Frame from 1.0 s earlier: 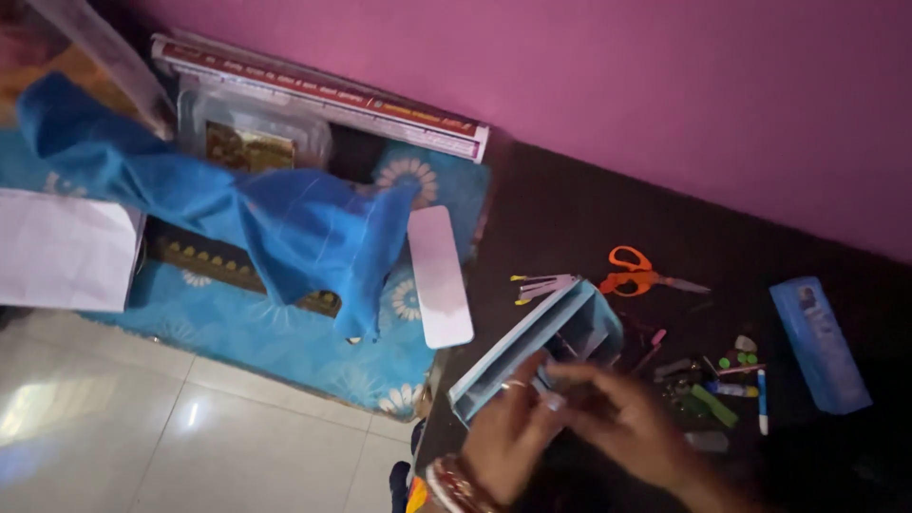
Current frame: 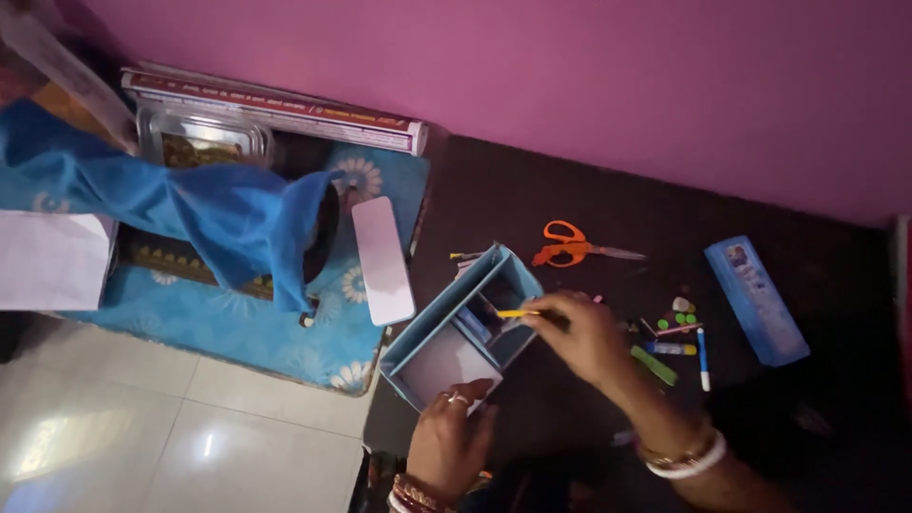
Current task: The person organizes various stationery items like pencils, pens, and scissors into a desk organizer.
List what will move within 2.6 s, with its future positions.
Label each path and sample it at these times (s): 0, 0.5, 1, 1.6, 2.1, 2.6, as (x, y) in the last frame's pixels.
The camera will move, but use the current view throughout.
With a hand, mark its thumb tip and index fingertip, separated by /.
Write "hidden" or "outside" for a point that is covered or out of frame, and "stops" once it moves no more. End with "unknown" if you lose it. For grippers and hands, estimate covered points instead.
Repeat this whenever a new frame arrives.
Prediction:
left hand: (492, 411)/(487, 384) (509, 442)/(504, 415) (574, 448)/(568, 424) (601, 421)/(595, 406) (608, 379)/(609, 375) (598, 377)/(599, 363)
right hand: (529, 320)/(529, 305) (511, 338)/(512, 320) (689, 364)/(687, 352) (662, 344)/(668, 334) (716, 361)/(716, 350) (715, 351)/(716, 341)

